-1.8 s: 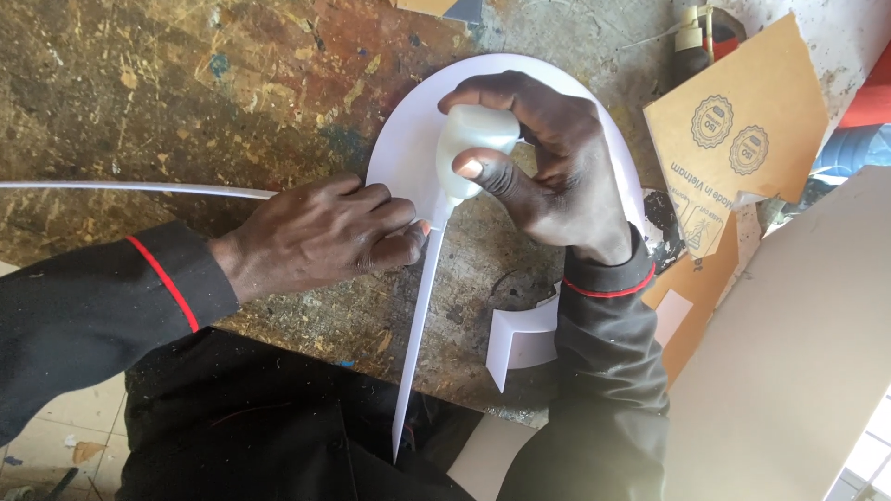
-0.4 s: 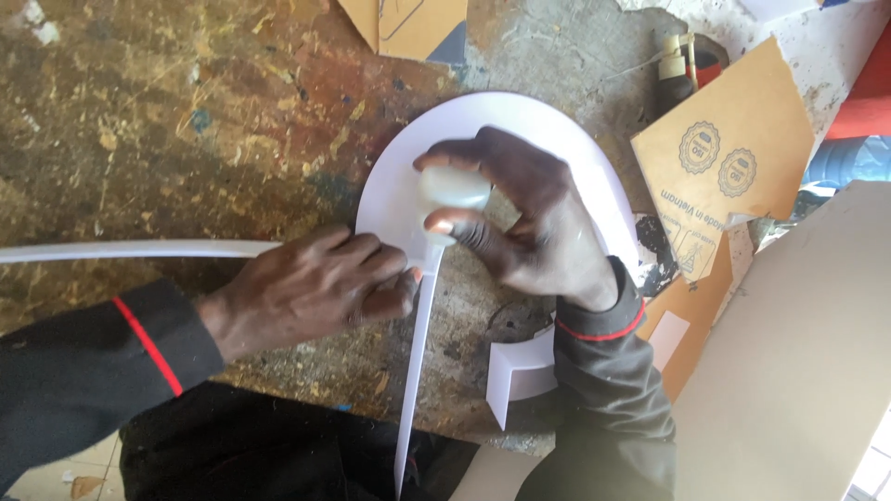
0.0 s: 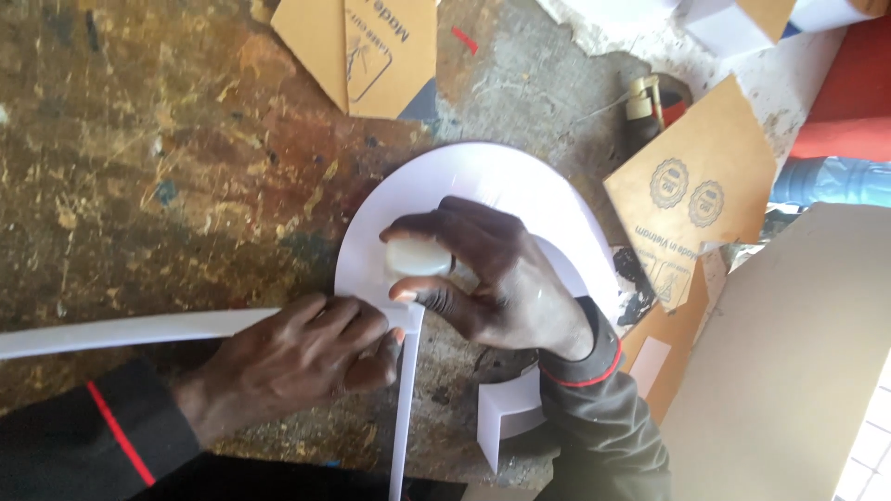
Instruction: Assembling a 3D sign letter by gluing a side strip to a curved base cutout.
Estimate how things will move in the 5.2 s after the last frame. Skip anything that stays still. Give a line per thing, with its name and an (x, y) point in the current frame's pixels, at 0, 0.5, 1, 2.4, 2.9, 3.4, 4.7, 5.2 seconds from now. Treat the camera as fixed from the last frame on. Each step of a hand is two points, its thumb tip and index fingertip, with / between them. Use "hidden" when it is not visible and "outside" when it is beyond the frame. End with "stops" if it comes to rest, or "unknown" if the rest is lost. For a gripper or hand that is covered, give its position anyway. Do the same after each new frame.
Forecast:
translucent white glue bottle: (418, 259) (409, 250) (414, 244) (533, 155) hidden hidden hidden hidden
long white plastic strip: (160, 327) (179, 314) (191, 315) (135, 330) (108, 325) (83, 329) (99, 322) (109, 328)
left hand: (363, 340)/(388, 338) (368, 343)/(395, 335) (376, 347)/(389, 341) (345, 328)/(389, 338) (347, 314)/(393, 317) (360, 309)/(377, 318) (364, 315)/(387, 322) (359, 317)/(388, 328)
right hand: (400, 283)/(398, 235) (386, 277)/(394, 236) (389, 272)/(400, 233) (512, 179)/(571, 130) unknown

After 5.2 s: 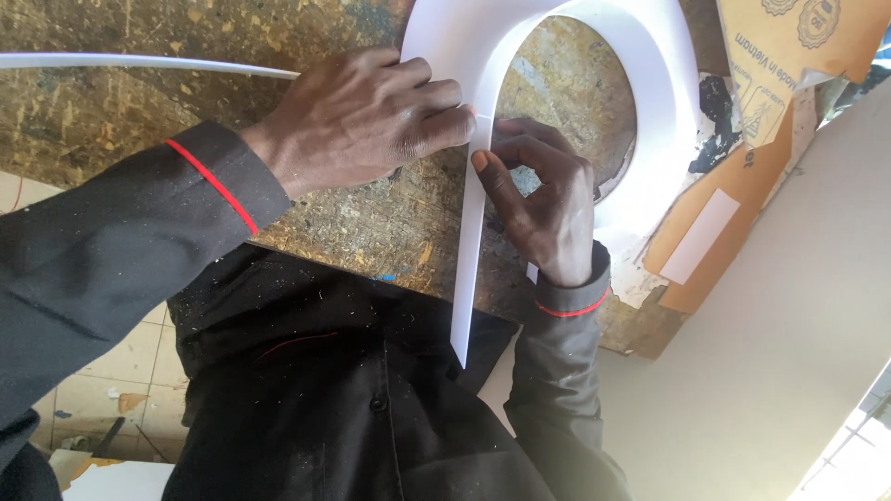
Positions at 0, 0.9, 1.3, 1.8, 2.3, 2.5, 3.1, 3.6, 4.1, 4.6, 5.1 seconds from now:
long white plastic strip: (181, 63) (190, 71) (189, 64) (193, 69) (194, 70) (194, 68) (185, 60) (179, 51) (157, 45) (149, 52) (162, 46)
dark spray bottle with cream top: hidden hidden hidden hidden hidden hidden hidden hidden outside (763, 14) (577, 51)
right hand: (480, 156)/(486, 160) (483, 156)/(489, 159) (482, 155)/(486, 158) (481, 157)/(489, 161) (481, 158)/(487, 161) (477, 159)/(486, 156) (475, 158)/(479, 151) outside outside outside (593, 38)/(550, 55)

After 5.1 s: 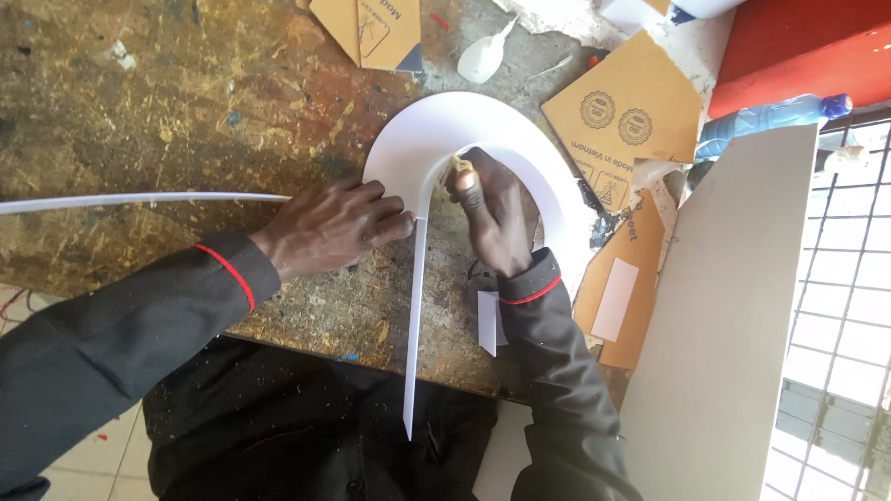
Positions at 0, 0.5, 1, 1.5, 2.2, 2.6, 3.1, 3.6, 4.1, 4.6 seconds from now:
long white plastic strip: (184, 196) (191, 195) (187, 195) (181, 191) (157, 194) (149, 192) (157, 194) (159, 193) (179, 196) (196, 199)
dark spray bottle with cream top: (458, 177) (440, 180) (428, 181) (439, 174) (456, 162) (368, 130) hidden hidden hidden hidden
left hand: (375, 213)/(393, 226) (380, 217)/(394, 225) (369, 215)/(397, 223) (369, 208)/(396, 219) (360, 209)/(392, 226) (389, 231)/(400, 225) (388, 218)/(394, 223) (353, 215)/(388, 223) (349, 224)/(382, 225) (351, 226)/(379, 230)
right hand: (464, 169)/(446, 180) (438, 179)/(438, 207) (429, 175)/(434, 201) (439, 180)/(450, 208) (482, 142)/(473, 105) (357, 82)/(375, 99) (109, 57)/(99, 36) (449, 209)/(440, 213) (540, 179)/(524, 165) (500, 186)/(529, 151)

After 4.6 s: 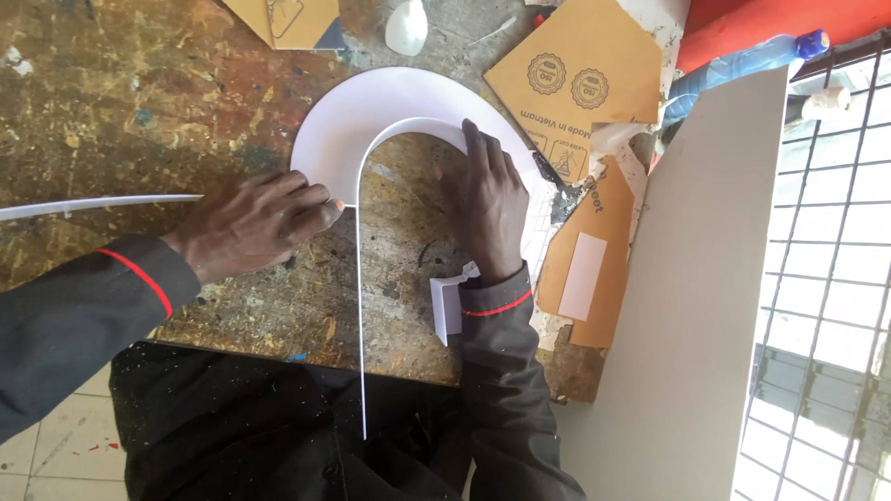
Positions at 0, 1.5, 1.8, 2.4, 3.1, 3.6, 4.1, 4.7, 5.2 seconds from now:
long white plastic strip: (104, 202) (96, 201) (93, 202) (100, 201) (98, 203) (91, 197) (82, 187) (85, 185) (90, 182)
left hand: (290, 219)/(317, 220) (304, 210)/(329, 220) (294, 213)/(333, 218) (294, 214)/(340, 212) (290, 220)/(335, 214) (268, 194)/(289, 194) (281, 198)/(288, 203) (291, 199)/(284, 213) (297, 193)/(287, 209)
right hand: (440, 164)/(467, 123) (337, 231)/(363, 222) (356, 208)/(358, 199) (353, 192)/(352, 193) (340, 204)/(336, 204) (336, 200)/(332, 198) (337, 200)/(333, 196) (337, 200)/(333, 196) (346, 182)/(334, 174)

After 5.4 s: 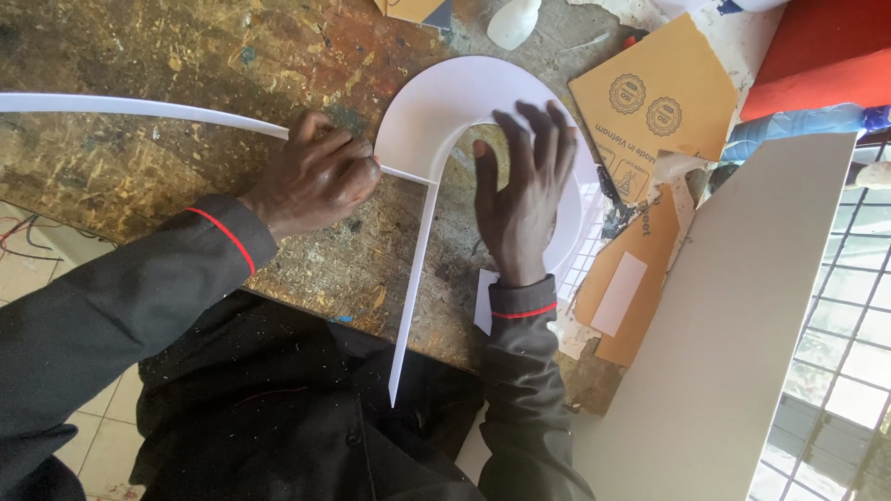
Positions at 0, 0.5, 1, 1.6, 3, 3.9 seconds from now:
translucent white glue bottle: (512, 22) (512, 22) (512, 22) (512, 22) (393, 130) (387, 130)
long white plastic strip: (184, 111) (188, 121) (177, 169) (164, 180) (157, 176) (157, 184)
curved white sign letter: (494, 86) (500, 85) (476, 99) stops
left hand: (372, 163)/(360, 177) (361, 156)/(356, 180) (355, 212)/(354, 220) (350, 204)/(354, 215) (356, 229)/(367, 225) (363, 237)/(354, 231)
right hand: (481, 140)/(496, 114) (475, 151)/(488, 119) (454, 179)/(460, 135) (505, 88)/(534, 48) (370, 148)/(374, 122) (364, 146)/(372, 141)

